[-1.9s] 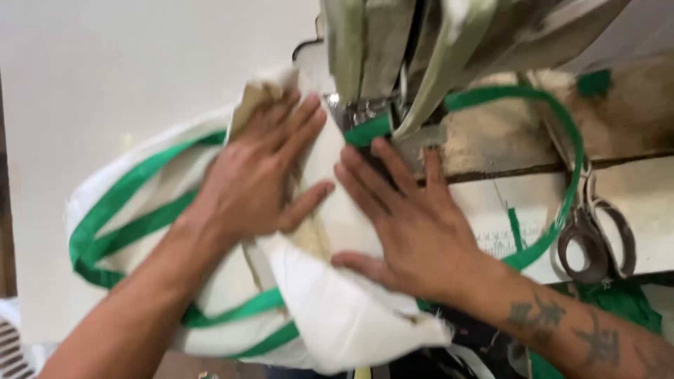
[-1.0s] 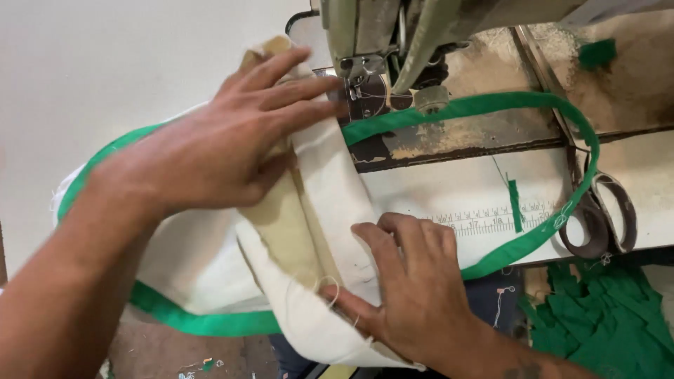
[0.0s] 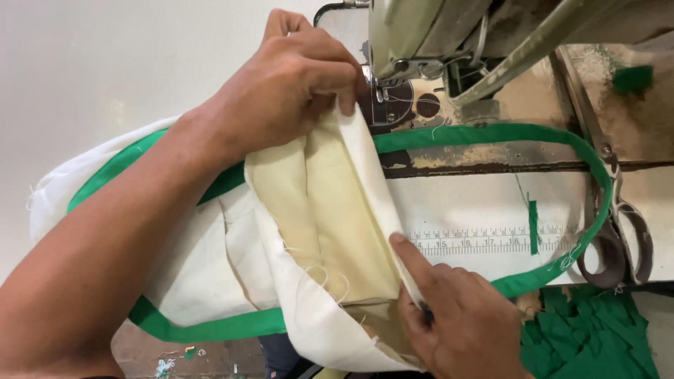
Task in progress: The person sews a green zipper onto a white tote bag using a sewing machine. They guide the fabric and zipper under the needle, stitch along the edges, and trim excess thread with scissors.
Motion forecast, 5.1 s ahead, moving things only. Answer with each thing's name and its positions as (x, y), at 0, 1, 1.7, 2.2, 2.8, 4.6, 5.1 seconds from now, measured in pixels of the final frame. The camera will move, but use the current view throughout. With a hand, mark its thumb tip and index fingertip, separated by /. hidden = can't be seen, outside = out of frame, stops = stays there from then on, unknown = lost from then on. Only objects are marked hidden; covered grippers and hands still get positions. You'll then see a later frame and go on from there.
white tote bag with green handles: (253, 226) (256, 218) (255, 223) (257, 218) (250, 222) (339, 220) hidden
left hand: (330, 88)/(344, 112) (352, 109)/(353, 113) (356, 119)/(362, 112) (346, 114)/(361, 120) (344, 126)/(359, 129) (319, 192)/(355, 117) unknown
right hand: (416, 290)/(400, 239) (392, 264)/(412, 263) (391, 269)/(419, 288) (392, 272)/(411, 280) (386, 289)/(378, 269) (394, 211)/(404, 146) outside

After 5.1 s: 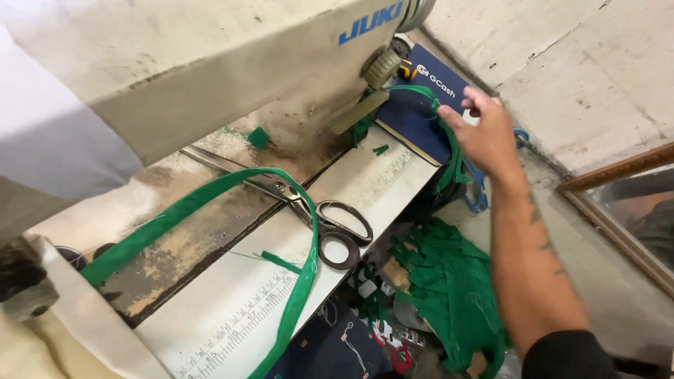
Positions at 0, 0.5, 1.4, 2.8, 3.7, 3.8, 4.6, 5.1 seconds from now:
green zipper: (442, 132) (437, 164) outside (83, 360) (107, 361) (106, 357) (108, 355) (98, 358)
right hand: (435, 113)/(452, 93) (442, 152)/(453, 145) (280, 363)/(247, 335) (136, 339)/(155, 314) (146, 328)/(167, 309) (155, 323)/(171, 305) (129, 294)/(87, 275) (129, 314)/(74, 282)

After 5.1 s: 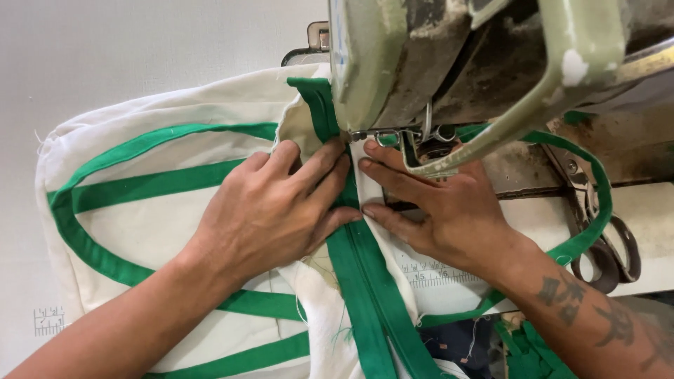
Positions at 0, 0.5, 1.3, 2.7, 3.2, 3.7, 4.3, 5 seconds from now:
white tote bag with green handles: (205, 216) (199, 210) (194, 194) (200, 203) (201, 209) (203, 212) (193, 209) (220, 240)
green zipper: (351, 232) (346, 229) (345, 220) (345, 220) (344, 225) (344, 223) (341, 222) (356, 251)
left hand: (362, 213)/(344, 156) (358, 210)/(344, 149) (354, 207)/(341, 159) (342, 212)/(354, 169) (341, 224)/(353, 175) (340, 224)/(353, 173) (339, 218)/(351, 171) outside/(362, 338)
right hand: (371, 208)/(366, 161) (369, 211)/(363, 162) (370, 205)/(362, 161) (492, 146)/(506, 138) outside unknown

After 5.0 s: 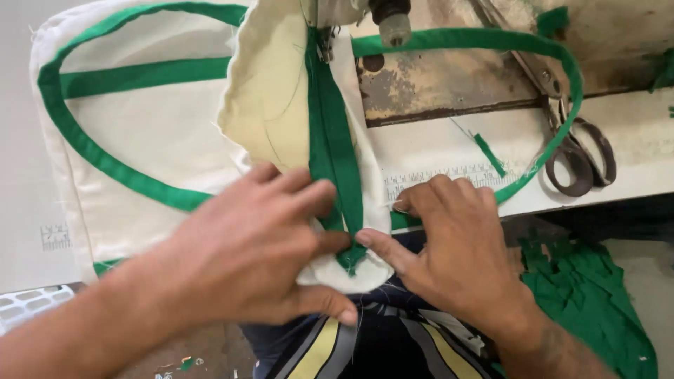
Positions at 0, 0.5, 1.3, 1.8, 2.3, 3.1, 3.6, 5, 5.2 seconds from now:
white tote bag with green handles: (205, 137) (202, 136) (224, 144) (221, 158) (208, 143) (202, 130) (199, 131) (179, 87) (171, 79)
green zipper: (334, 147) (326, 133) (325, 133) (322, 141) (321, 132) (321, 120) (323, 122) (310, 71) (306, 63)
left hand: (356, 322)/(346, 238) (322, 245)/(335, 216) (319, 255)/(355, 226) (316, 259)/(353, 227) (334, 210)/(338, 162) (334, 193)/(341, 137) (333, 185)/(324, 148) (316, 142)/(335, 90) (315, 139)/(337, 87)
right hand: (365, 238)/(403, 214) (400, 251)/(387, 273) (385, 258)/(399, 287) (380, 257)/(402, 285) (372, 271)/(388, 289) (356, 187)/(342, 114) (353, 197)/(340, 116) (347, 136)/(338, 67) (356, 77)/(374, 83)

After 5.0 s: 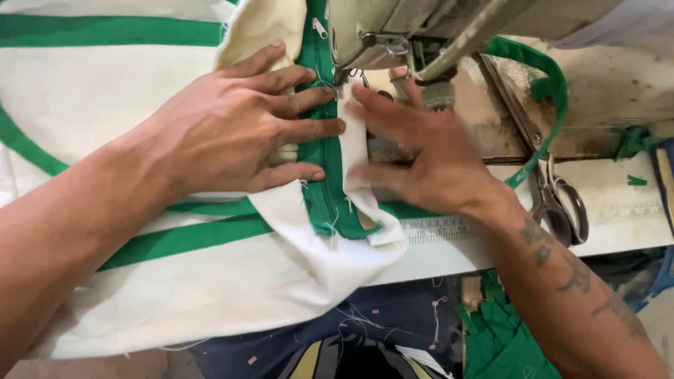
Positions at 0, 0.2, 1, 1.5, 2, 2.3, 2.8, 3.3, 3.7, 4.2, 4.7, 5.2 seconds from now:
white tote bag with green handles: (168, 105) (161, 96) (207, 196) (188, 185) (188, 187) (186, 188) (172, 182) (172, 181) (174, 171) (179, 157) (174, 111) (198, 112)
green zipper: (321, 105) (318, 96) (348, 172) (328, 145) (329, 154) (328, 152) (325, 151) (324, 139) (325, 139) (324, 129) (315, 79) (326, 91)
left hand: (322, 181)/(344, 126) (320, 177)/(346, 124) outside/(429, 373) (319, 286)/(320, 194) (303, 271)/(351, 228) (312, 275)/(348, 233) (300, 261)/(333, 219) (308, 249)/(354, 207) (320, 257)/(340, 218) (297, 233)/(344, 189) (300, 177)/(343, 142) (221, 277)/(207, 209)
right hand: (352, 176)/(349, 103) (368, 116)/(385, 124) (356, 286)/(378, 272) (361, 280)/(389, 299) (374, 284)/(381, 295) (352, 304)/(362, 302) (368, 302)/(377, 316) (362, 307)/(362, 294) (352, 250)/(347, 183) (354, 252)/(350, 190) (354, 203)/(346, 146) (348, 179)/(345, 130)

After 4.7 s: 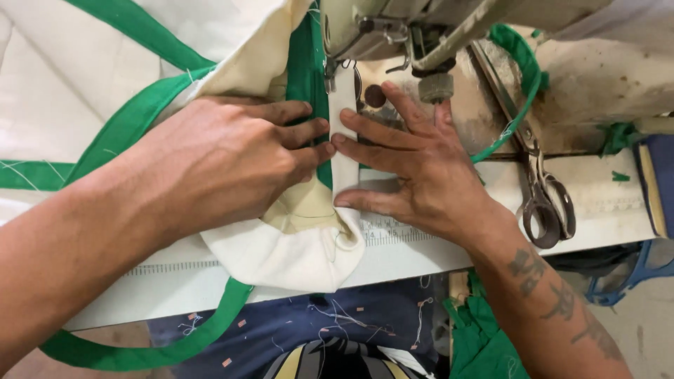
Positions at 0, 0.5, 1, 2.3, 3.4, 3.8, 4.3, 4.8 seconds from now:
white tote bag with green handles: (153, 105) (179, 107) (175, 142) (164, 143) (158, 148) (161, 146) (154, 154) (160, 120)
green zipper: (305, 74) (317, 87) (317, 87) (314, 87) (313, 85) (312, 84) (311, 92) (304, 62)
left hand: (290, 176)/(334, 140) (207, 283)/(190, 211) (357, 346)/(369, 334) (311, 181)/(326, 156) (309, 188)/(334, 156) (305, 187)/(330, 159) (308, 197)/(334, 165) (304, 180)/(332, 136)
right hand: (346, 203)/(338, 144) (340, 178)/(336, 127) (361, 287)/(376, 254) (350, 280)/(359, 282) (344, 276)/(360, 268) (343, 219)/(346, 158) (342, 225)/(342, 171) (341, 209)/(338, 155)

